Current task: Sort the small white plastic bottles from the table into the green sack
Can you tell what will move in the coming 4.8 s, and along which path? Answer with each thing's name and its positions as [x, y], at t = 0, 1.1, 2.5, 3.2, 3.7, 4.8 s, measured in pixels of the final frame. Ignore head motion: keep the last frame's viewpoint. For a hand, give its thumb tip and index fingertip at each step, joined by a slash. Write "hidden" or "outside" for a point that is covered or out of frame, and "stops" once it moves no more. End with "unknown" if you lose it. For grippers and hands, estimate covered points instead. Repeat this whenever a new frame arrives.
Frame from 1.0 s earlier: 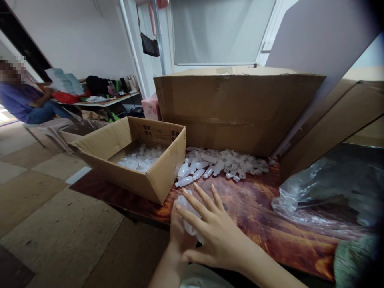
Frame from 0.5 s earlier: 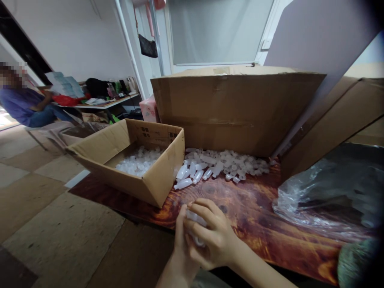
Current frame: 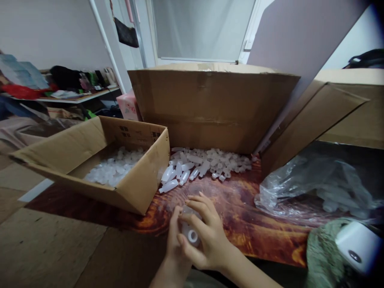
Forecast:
bunch of small white plastic bottles: [190, 227] [193, 212] [209, 228] [213, 231] [212, 230] [216, 235]
left hand: [184, 206]/[193, 208] [184, 195]/[192, 199] [200, 200]/[203, 208] [204, 204]/[206, 213] [204, 203]/[207, 212] [208, 206]/[210, 215]
right hand: [184, 240]/[179, 222] [215, 174]/[218, 174] [230, 225]/[220, 216] [231, 238]/[225, 230] [236, 236]/[225, 228] [239, 235]/[246, 245]

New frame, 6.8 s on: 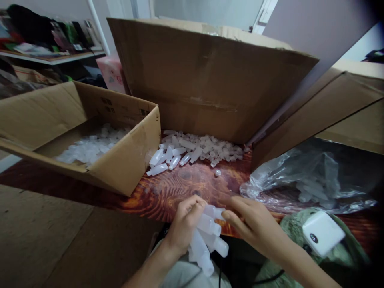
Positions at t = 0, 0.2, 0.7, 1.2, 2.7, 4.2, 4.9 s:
bunch of small white plastic bottles: [206, 238] [205, 234] [205, 230] [197, 216] [201, 222] [196, 215] [196, 214]
left hand: [205, 201]/[205, 214] [205, 200]/[203, 212] [201, 199]/[200, 210] [192, 191]/[196, 197] [198, 197]/[196, 202] [191, 190]/[194, 196] [194, 190]/[200, 195]
right hand: [223, 216]/[219, 209] [227, 212]/[230, 220] [222, 215]/[217, 211] [216, 175]/[214, 172] [209, 205]/[213, 206] [210, 166]/[211, 164] [243, 184]/[236, 179]

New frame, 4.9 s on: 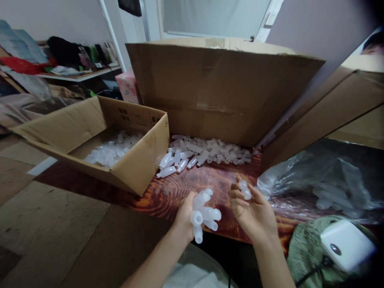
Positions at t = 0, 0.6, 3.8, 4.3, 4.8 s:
bunch of small white plastic bottles: [203, 214] [205, 210] hidden hidden [194, 187]
handful of clear bottle caps: [245, 190] [254, 250] hidden hidden hidden
right hand: [249, 185]/[242, 180] [255, 238]/[238, 236] unknown

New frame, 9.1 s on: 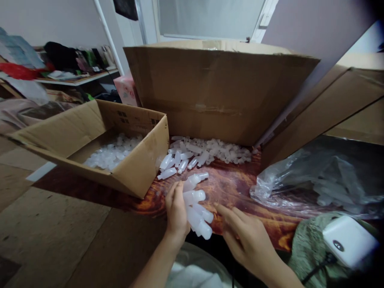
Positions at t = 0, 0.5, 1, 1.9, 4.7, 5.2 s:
bunch of small white plastic bottles: [197, 208] [200, 210] [190, 202] [196, 205] hidden hidden
handful of clear bottle caps: hidden hidden [223, 228] [215, 230] hidden hidden
left hand: [181, 182]/[185, 188] [184, 182]/[189, 188] [182, 177]/[183, 185] [183, 182]/[184, 193] [201, 182]/[203, 177] [173, 180]/[173, 176]
right hand: [227, 225]/[213, 212] [216, 221]/[213, 212] [218, 230]/[213, 222] [217, 235]/[210, 230] unknown

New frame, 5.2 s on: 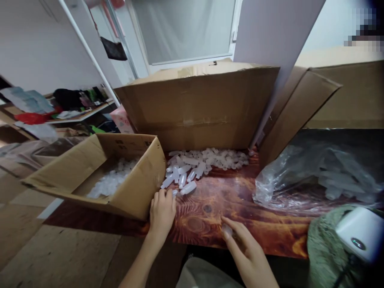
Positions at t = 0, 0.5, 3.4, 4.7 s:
small white plastic bottle: [174, 194] [187, 212] hidden hidden
pair of small white plastic bottles: hidden hidden [166, 230] [178, 236]
small white plastic bottle: hidden hidden [183, 175] [187, 212]
left hand: [173, 198]/[173, 193] [184, 206]/[181, 203] [167, 205]/[169, 205] [182, 206]/[185, 214]
right hand: [225, 233]/[221, 221] [210, 214]/[203, 207] [186, 185]/[179, 178] [188, 219]/[181, 217]

